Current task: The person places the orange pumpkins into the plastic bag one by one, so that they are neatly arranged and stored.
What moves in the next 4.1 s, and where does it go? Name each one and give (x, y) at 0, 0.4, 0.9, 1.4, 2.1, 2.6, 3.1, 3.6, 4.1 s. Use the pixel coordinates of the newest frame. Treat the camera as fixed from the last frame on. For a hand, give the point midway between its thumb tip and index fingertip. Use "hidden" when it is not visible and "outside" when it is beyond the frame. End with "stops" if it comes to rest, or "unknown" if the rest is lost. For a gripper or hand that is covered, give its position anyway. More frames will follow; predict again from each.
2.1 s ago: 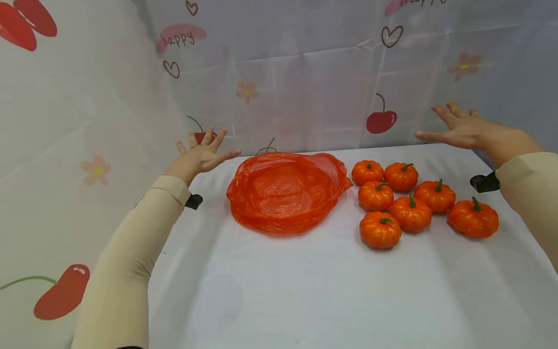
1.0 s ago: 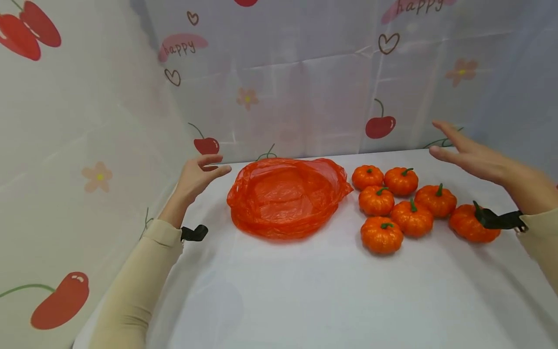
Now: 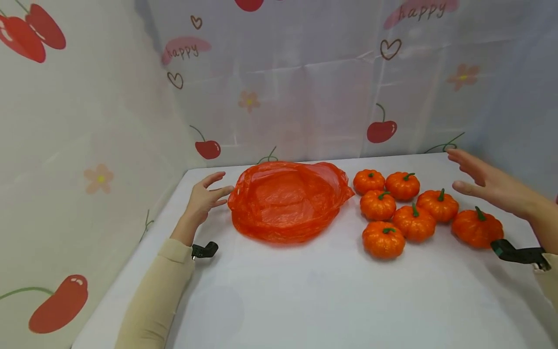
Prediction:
small orange pumpkin: (477, 229) (477, 229) (477, 229) (477, 229) (480, 231) (482, 229) (483, 217) (458, 199) (429, 187)
left hand: (231, 179) (235, 183) (237, 188) (237, 188) (240, 192) stops
right hand: (451, 165) (462, 179) (462, 194) (466, 207) (475, 223) (477, 221) (477, 209) (454, 191) (429, 179)

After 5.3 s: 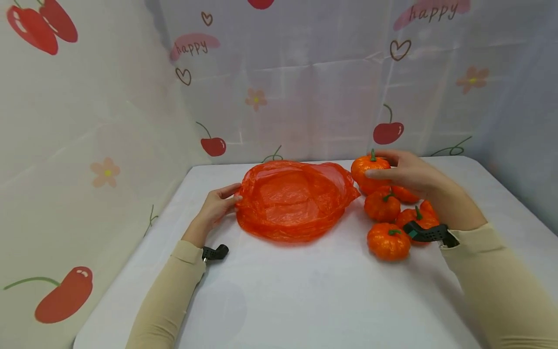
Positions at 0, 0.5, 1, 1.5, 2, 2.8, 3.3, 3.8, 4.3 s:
small orange pumpkin: (371, 172) (343, 168) (316, 167) (296, 169) (281, 179) (266, 184) stops
right hand: (369, 163) (339, 163) (315, 163) (297, 167) (283, 178) (270, 182) (269, 185) (271, 184) (273, 180)

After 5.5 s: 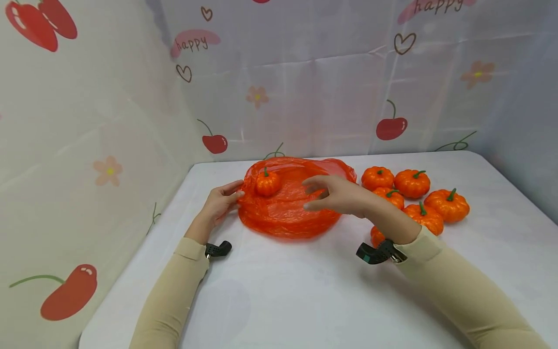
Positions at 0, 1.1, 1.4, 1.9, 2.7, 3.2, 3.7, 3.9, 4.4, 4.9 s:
small orange pumpkin: (382, 238) (382, 238) (382, 238) (382, 238) (385, 241) (380, 243) (376, 239) (372, 236) (357, 221) (347, 206)
right hand: (305, 197) (356, 204) (367, 208) (386, 216) (379, 231) (375, 234) (374, 235) (371, 232) (357, 216) (344, 201)

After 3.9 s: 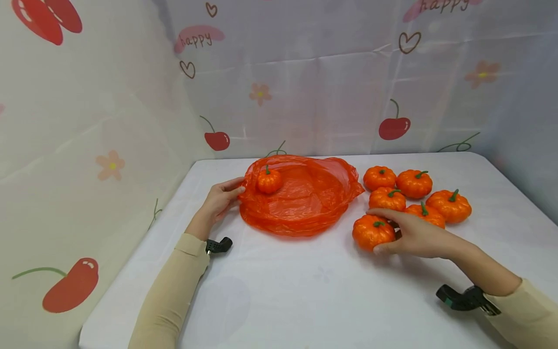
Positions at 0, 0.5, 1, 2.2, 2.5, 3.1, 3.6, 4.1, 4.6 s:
small orange pumpkin: (374, 234) (359, 217) (349, 203) (312, 178) (305, 174) (296, 173) (295, 176) stops
right hand: (372, 231) (358, 215) (346, 199) (312, 177) (305, 173) (297, 171) (298, 173) (300, 175) (301, 177)

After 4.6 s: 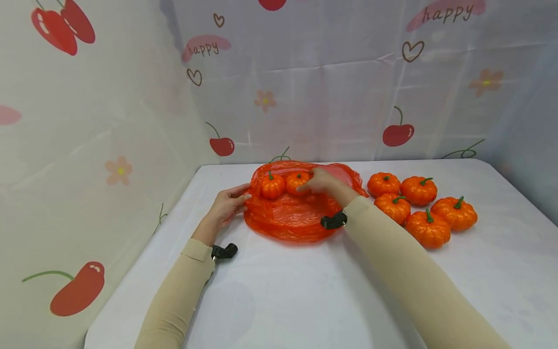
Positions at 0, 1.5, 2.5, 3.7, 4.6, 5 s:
right hand: (305, 182) (314, 195) (351, 206) (415, 207) (429, 214) (428, 220)

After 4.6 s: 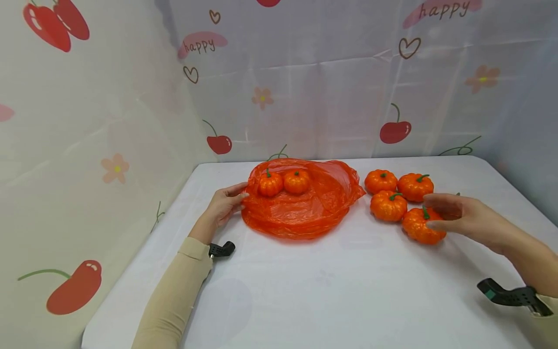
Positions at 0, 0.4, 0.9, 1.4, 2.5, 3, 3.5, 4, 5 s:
small orange pumpkin: (423, 227) (420, 228) (419, 231) (418, 231) (401, 215) (377, 201) (359, 196) (343, 190) (322, 175)
right hand: (425, 211) (424, 217) (421, 225) (423, 229) (407, 211) (382, 199) (363, 193) (346, 188) (326, 175)

